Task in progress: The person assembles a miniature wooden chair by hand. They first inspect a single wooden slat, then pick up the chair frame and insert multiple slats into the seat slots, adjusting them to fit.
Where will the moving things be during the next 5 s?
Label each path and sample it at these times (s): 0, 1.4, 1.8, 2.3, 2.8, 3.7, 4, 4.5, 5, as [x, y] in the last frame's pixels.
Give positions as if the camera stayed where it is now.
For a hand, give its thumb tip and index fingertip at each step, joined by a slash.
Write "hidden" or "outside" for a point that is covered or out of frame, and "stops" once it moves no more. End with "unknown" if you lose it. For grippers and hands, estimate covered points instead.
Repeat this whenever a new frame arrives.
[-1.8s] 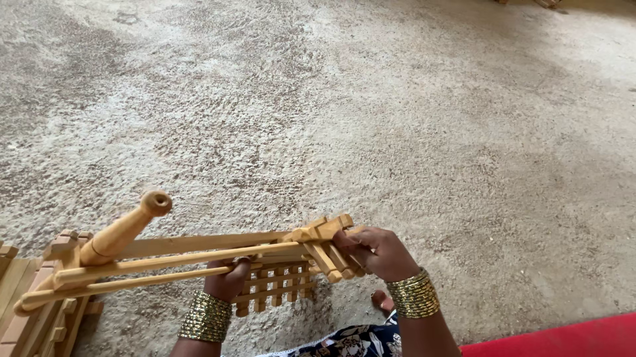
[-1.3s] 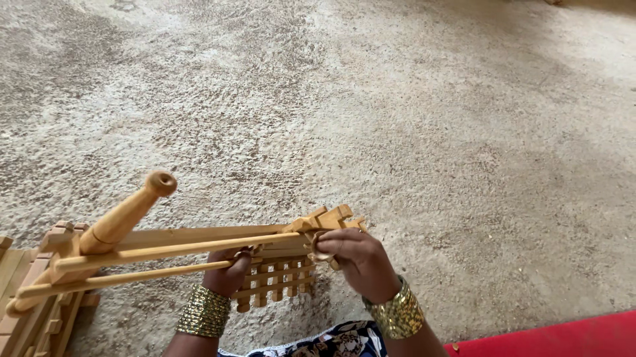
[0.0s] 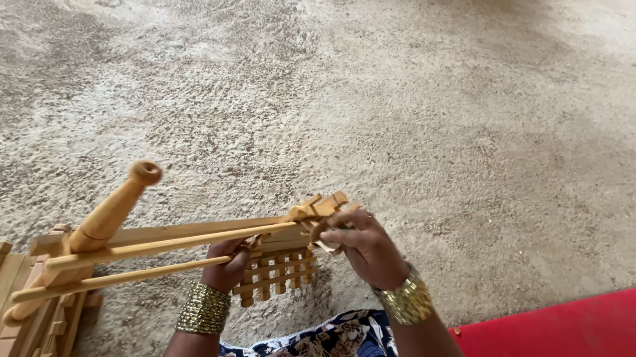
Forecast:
miniature wooden cart frame: [214, 236] [193, 231] [190, 222] [193, 228] [190, 227] [199, 227] [200, 224] [196, 223] [203, 237]
small piece of sandpaper: [323, 239] [333, 251] [335, 214] [325, 229] [334, 236] [337, 228] [358, 217] [363, 213] [330, 225]
left hand: [243, 248]/[254, 240] [224, 245]/[232, 230] [219, 244]/[223, 221] [215, 247]/[223, 225] [209, 248]/[215, 225] [212, 247]/[220, 226] [213, 247]/[218, 224] [214, 247]/[219, 224] [234, 249]/[239, 242]
right hand: [331, 239]/[319, 240] [331, 247]/[324, 255] [341, 217]/[335, 212] [338, 228]/[317, 224] [333, 229]/[320, 233] [339, 228]/[329, 225] [367, 217]/[350, 221] [372, 214]/[356, 217] [333, 228]/[326, 222]

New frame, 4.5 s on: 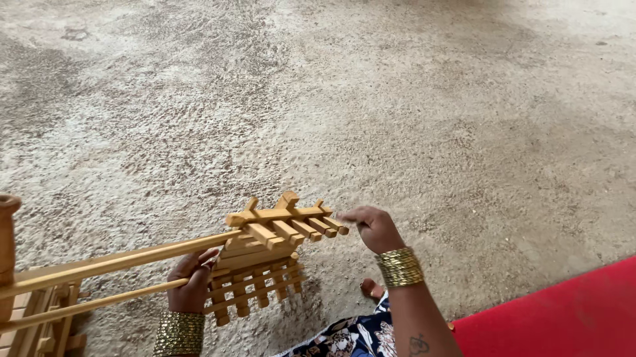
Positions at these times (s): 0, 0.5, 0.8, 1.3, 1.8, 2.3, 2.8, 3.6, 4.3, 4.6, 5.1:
miniature wooden cart frame: [181, 248] [189, 261] [195, 262] [197, 262] [200, 261] [208, 263] [217, 278] [219, 252] [209, 255] [212, 251] [178, 253]
small piece of sandpaper: [347, 218] [315, 234] [321, 234] [326, 235] [343, 222] [337, 206] [357, 191] [271, 244] [261, 254] [299, 231] [291, 256]
left hand: [202, 270]/[205, 246] [222, 269]/[227, 261] [228, 266]/[232, 260] [234, 266]/[238, 258] [236, 266]/[241, 256] [240, 265]/[244, 255] [282, 221]/[281, 209] [278, 261]/[263, 230] [263, 272]/[253, 236] [262, 277]/[250, 241] [242, 272]/[231, 235]
right hand: [356, 219]/[341, 223] [318, 236]/[311, 232] [322, 235]/[318, 233] [328, 239]/[321, 234] [349, 224]/[337, 220] [349, 213]/[341, 213] [358, 201]/[355, 196] [278, 249]/[274, 240] [271, 262]/[268, 254] [294, 229]/[296, 227] [288, 263]/[283, 258]

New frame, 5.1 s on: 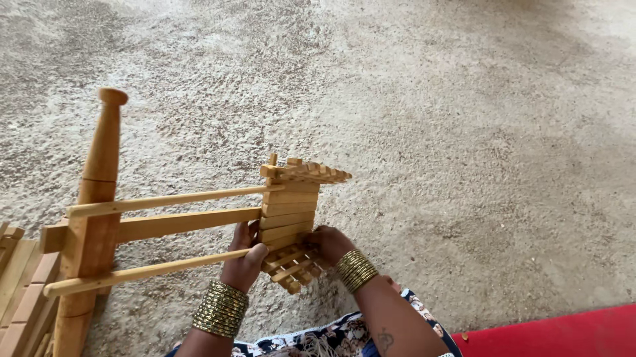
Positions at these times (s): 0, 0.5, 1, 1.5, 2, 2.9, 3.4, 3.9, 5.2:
miniature wooden cart frame: [204, 220] [210, 216] [185, 209] [184, 209] [200, 201] [189, 194] [179, 200] [189, 193] [198, 175]
small piece of sandpaper: [309, 240] [305, 246] [277, 258] [271, 267] [310, 233] [321, 205] [326, 202] [326, 208] [320, 196]
left hand: [262, 248]/[256, 210] [264, 241]/[258, 208] [245, 229]/[251, 220] [245, 228]/[248, 216] [269, 224]/[247, 208] [252, 224]/[249, 216] [231, 224]/[236, 213] [256, 213]/[256, 205] [266, 198]/[264, 196]
right hand: [306, 247]/[301, 241] [303, 250]/[297, 252] [277, 256]/[271, 259] [281, 259]/[270, 264] [310, 233]/[307, 235] [328, 214]/[323, 206] [323, 215]/[317, 217] [335, 208]/[329, 208] [329, 203]/[317, 200]

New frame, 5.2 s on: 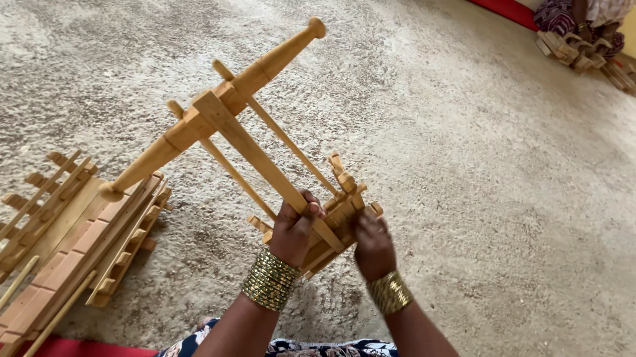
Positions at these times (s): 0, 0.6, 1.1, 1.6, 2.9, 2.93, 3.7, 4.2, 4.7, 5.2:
miniature wooden cart frame: [263, 167] [277, 172] [281, 174] [253, 167] [225, 173] [222, 172] [207, 174] [229, 167] [223, 170] [241, 177]
small piece of sandpaper: [358, 220] [357, 229] [354, 233] [319, 252] [287, 282] [286, 284] [306, 266] [356, 221] [350, 235] [356, 247]
left hand: [316, 207]/[315, 205] [329, 216]/[328, 214] [331, 222]/[328, 213] [317, 209]/[312, 200] [297, 209]/[293, 203] [295, 208]/[290, 202] [278, 201]/[271, 195] [305, 209]/[299, 201] [303, 211]/[296, 203] [315, 224]/[309, 215]
right hand: [365, 229]/[354, 223] [362, 236]/[351, 231] [360, 240]/[351, 235] [321, 260]/[310, 249] [291, 292]/[284, 292] [294, 291]/[286, 291] [310, 276]/[300, 259] [356, 224]/[352, 213] [348, 232]/[354, 238] [348, 251]/[368, 234]

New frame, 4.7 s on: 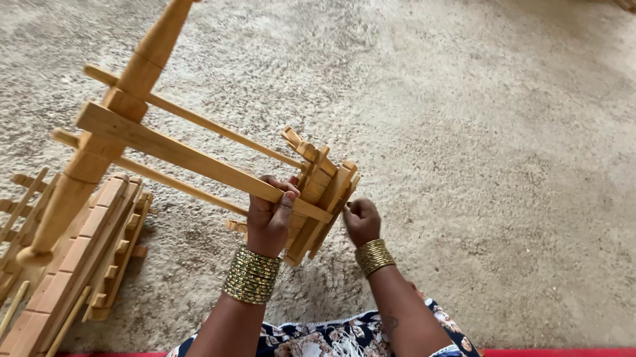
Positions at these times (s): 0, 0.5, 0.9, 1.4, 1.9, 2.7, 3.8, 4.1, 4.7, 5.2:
miniature wooden cart frame: [199, 163] [219, 167] [226, 163] [256, 157] [262, 152] [257, 157] [243, 157] [206, 157] [203, 159] [249, 144]
small piece of sandpaper: [349, 207] [357, 218] [390, 208] [341, 194] [348, 195] [347, 205] [317, 212] [324, 210] [315, 209] [326, 212]
left hand: [291, 193]/[282, 185] [305, 204]/[297, 196] [307, 200]/[300, 194] [322, 206]/[320, 194] [323, 208]/[318, 197] [319, 210]/[313, 193] [314, 208]/[313, 192] [291, 197]/[285, 179] [275, 204]/[276, 171] [295, 206]/[303, 170]
right hand: [346, 205]/[353, 210] [349, 223]/[367, 204] [381, 212]/[390, 198] [342, 185]/[341, 186] [347, 187]/[347, 181] [341, 205]/[342, 204] [324, 222]/[315, 211] [329, 215]/[316, 205] [322, 213]/[310, 208] [327, 224]/[316, 218]

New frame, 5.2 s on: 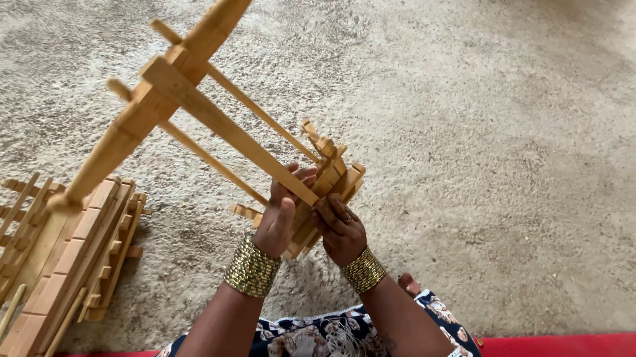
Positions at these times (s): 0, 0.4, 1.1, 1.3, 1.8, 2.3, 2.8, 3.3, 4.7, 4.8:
miniature wooden cart frame: [238, 141] [290, 134] [328, 132] [302, 139] [217, 185] [209, 194] [204, 194] [207, 202] [220, 202] [220, 203]
small piece of sandpaper: [321, 206] [329, 203] [344, 196] [388, 202] [350, 211] [336, 223] [315, 228] [327, 241] [326, 212] [308, 214]
left hand: [287, 200]/[295, 165] [304, 201]/[335, 169] [326, 203]/[326, 190] [333, 205]/[314, 192] [254, 207]/[258, 201] [227, 182]/[242, 179] [250, 190]/[253, 186] [265, 202]/[270, 191] [276, 205]/[278, 192] [276, 207]/[279, 193]
right hand: [323, 219]/[311, 212] [311, 188]/[306, 179] [351, 202]/[342, 200] [401, 207]/[392, 201] [362, 219]/[354, 213] [347, 223]/[338, 224] [316, 233]/[312, 231] [318, 244]/[314, 247] [321, 219]/[323, 213] [310, 227]/[309, 218]

